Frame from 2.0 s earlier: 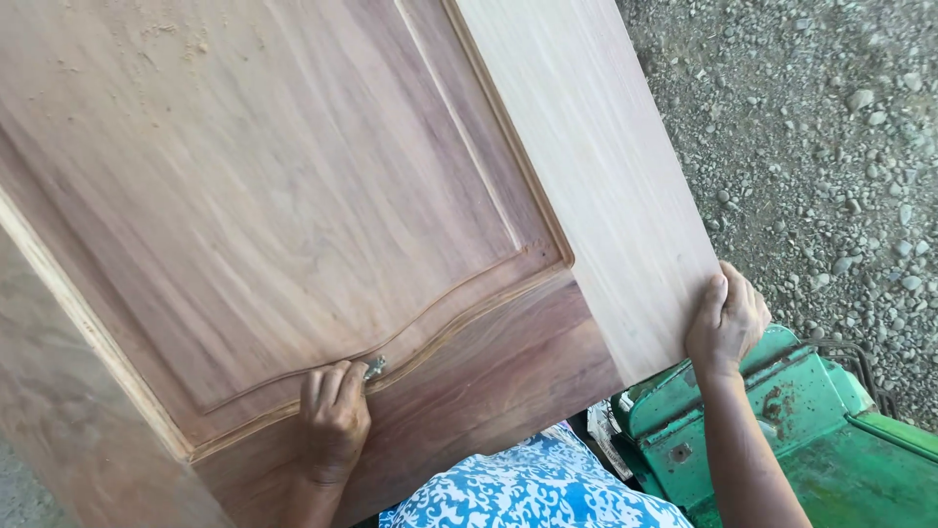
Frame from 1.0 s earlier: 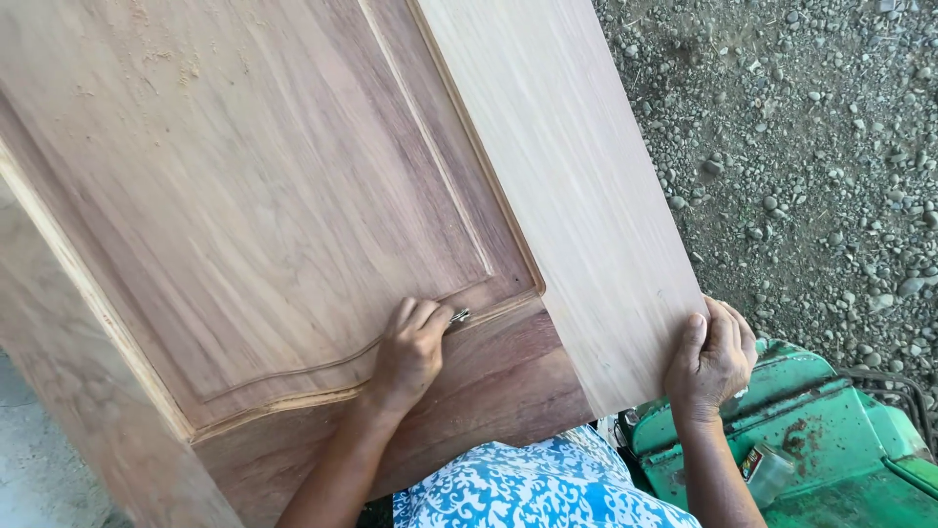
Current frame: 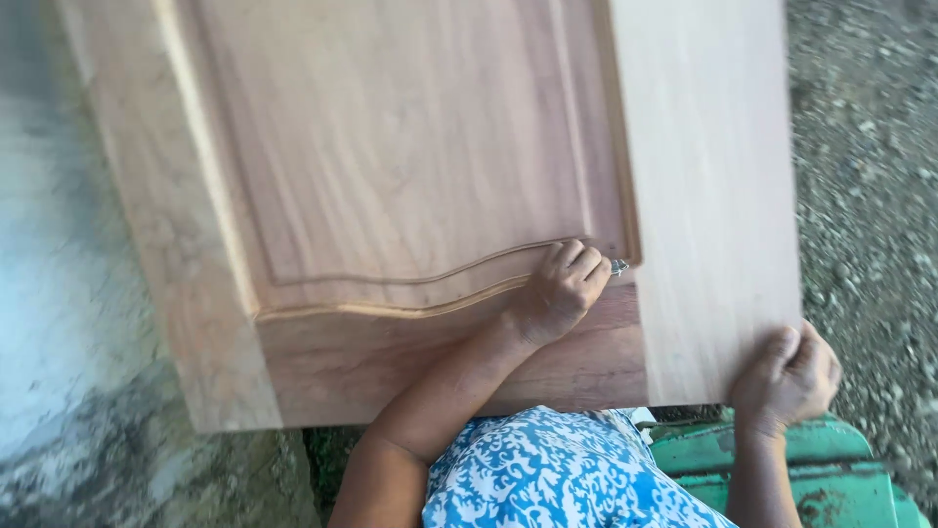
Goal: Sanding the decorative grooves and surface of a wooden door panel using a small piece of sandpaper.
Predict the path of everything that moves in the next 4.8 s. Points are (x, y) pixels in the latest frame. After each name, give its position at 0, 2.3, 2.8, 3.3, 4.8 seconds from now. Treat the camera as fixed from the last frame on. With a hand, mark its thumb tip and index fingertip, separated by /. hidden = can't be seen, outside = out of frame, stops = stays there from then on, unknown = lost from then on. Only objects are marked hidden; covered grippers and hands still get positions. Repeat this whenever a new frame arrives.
small folded gray sandpaper piece: (617, 267) (264, 320) (276, 303) (288, 288) (141, 455)
left hand: (598, 265)/(599, 262) (263, 331)/(260, 331) (250, 302)/(254, 289) (275, 293)/(281, 291) (156, 445)/(150, 440)

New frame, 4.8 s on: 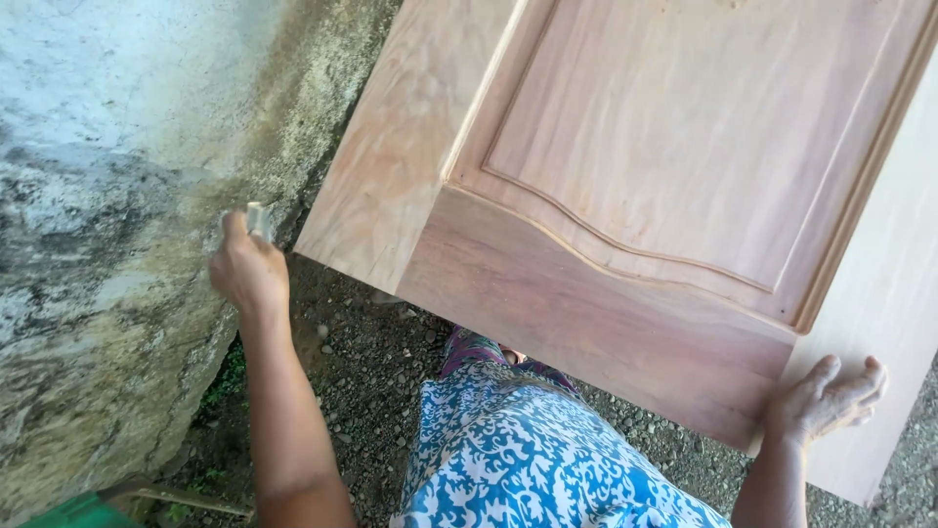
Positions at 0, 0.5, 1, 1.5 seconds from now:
small folded gray sandpaper piece: (256, 221) (647, 345) (528, 285) (417, 229)
left hand: (276, 223)/(273, 214) (629, 354)/(643, 332) (480, 237)/(481, 206) (427, 234)/(428, 214)
right hand: (831, 360)/(875, 362) (857, 353)/(891, 360) (842, 349)/(866, 348) (847, 341)/(865, 347)

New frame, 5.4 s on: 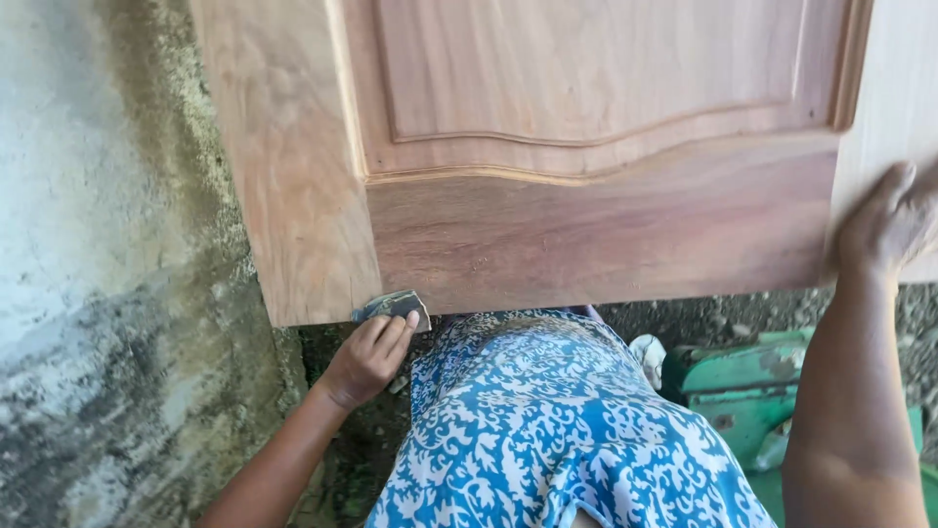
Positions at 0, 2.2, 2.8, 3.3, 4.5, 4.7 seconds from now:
small folded gray sandpaper piece: (399, 309) (720, 279) (683, 275) (625, 269) (620, 267) (656, 252)
left hand: (403, 335)/(417, 309) (695, 301)/(725, 290) (668, 300)/(693, 288) (615, 300)/(626, 292) (613, 290)/(636, 280) (650, 273)/(671, 265)
right hand: (901, 163)/outside (861, 215)/(851, 221) stops

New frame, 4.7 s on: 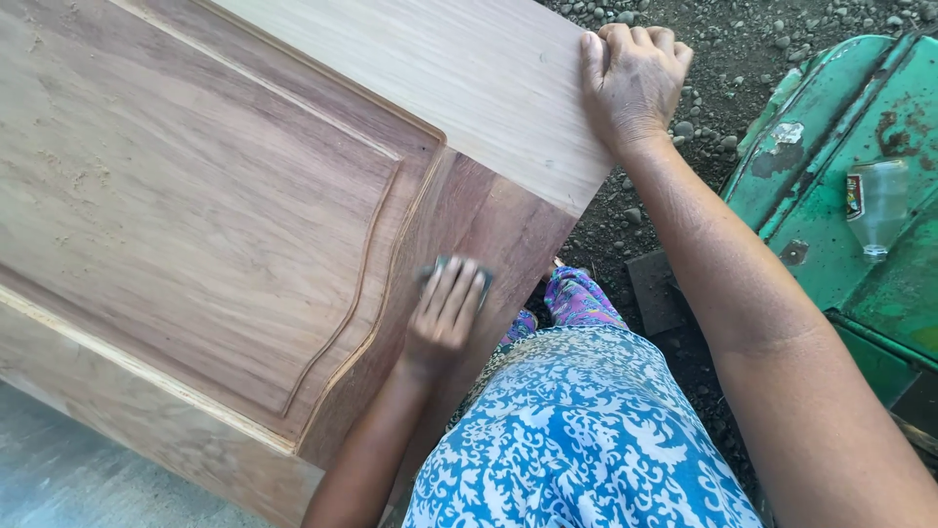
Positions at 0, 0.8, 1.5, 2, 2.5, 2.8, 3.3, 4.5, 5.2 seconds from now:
small folded gray sandpaper piece: (459, 276) (446, 246) (427, 309) (387, 349) (341, 447) (473, 278) (444, 293) (558, 238) (454, 258)
left hand: (475, 291)/(480, 270) (458, 265)/(457, 246) (258, 510)/(249, 508) (280, 483)/(259, 482) (275, 454)/(282, 449) outside (275, 486)/(244, 490) (276, 474)/(244, 483) (286, 461)/(248, 480)
right hand: (592, 41)/(602, 42) (476, 286)/(454, 214) (458, 326)/(428, 310) (421, 358)/(392, 347) (376, 446)/(338, 451) (492, 295)/(464, 283) (478, 304)/(442, 294) (559, 236)/(561, 228) (479, 272)/(455, 260)

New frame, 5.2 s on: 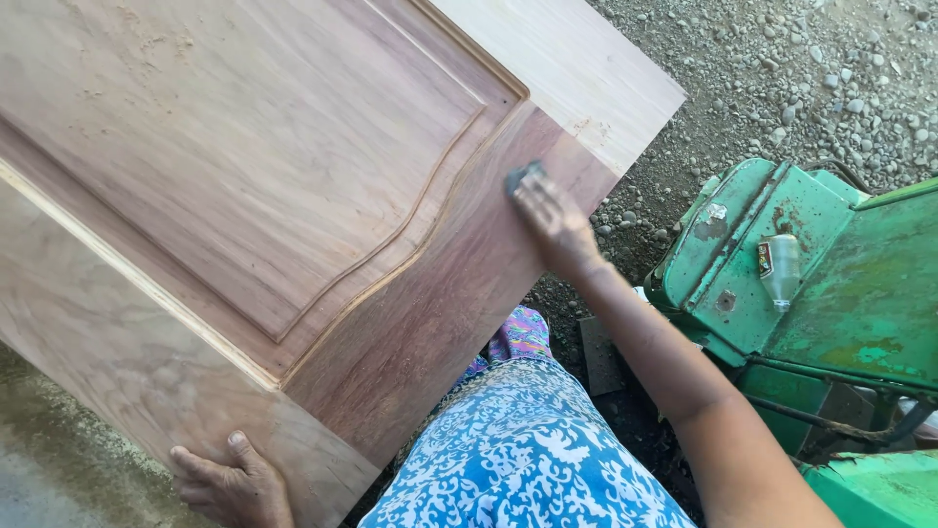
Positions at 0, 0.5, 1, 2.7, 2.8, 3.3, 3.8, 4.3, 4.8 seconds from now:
small folded gray sandpaper piece: (525, 180) (488, 211) (468, 204) (549, 254) (576, 220) (538, 222) (489, 280) (475, 294) (506, 258)
right hand: (541, 198)/(526, 181) (515, 232)/(490, 211) (491, 228)/(464, 203) (561, 279)/(551, 255) (586, 258)/(567, 232) (556, 250)/(537, 230) (519, 305)/(493, 287) (510, 319)/(477, 301) (538, 285)/(503, 272)

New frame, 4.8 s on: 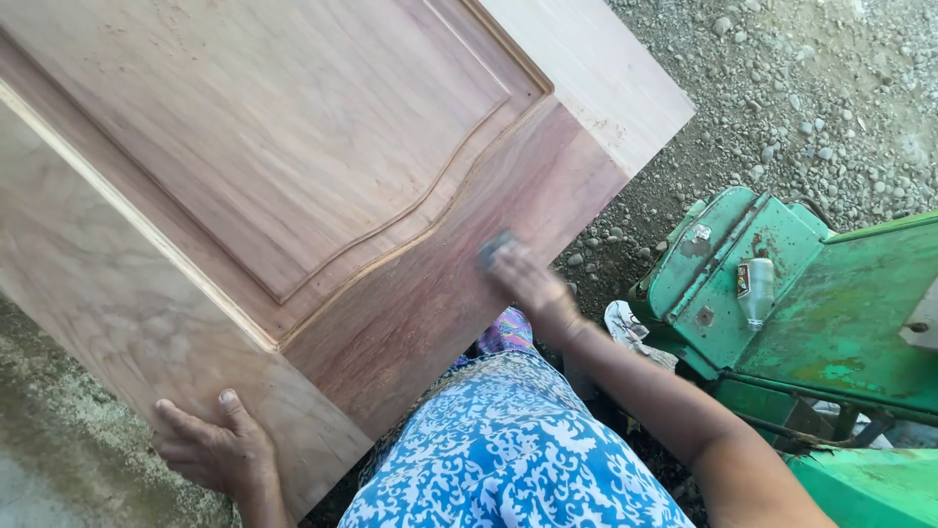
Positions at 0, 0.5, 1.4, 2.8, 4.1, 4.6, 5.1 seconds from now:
small folded gray sandpaper piece: (498, 251) (541, 171) (402, 289) (607, 171) (580, 159) (572, 145) (524, 206)
right hand: (526, 282)/(494, 264) (542, 200)/(532, 179) (448, 309)/(406, 292) (616, 194)/(606, 173) (577, 185)/(572, 161) (569, 169)/(565, 147) (538, 230)/(523, 210)

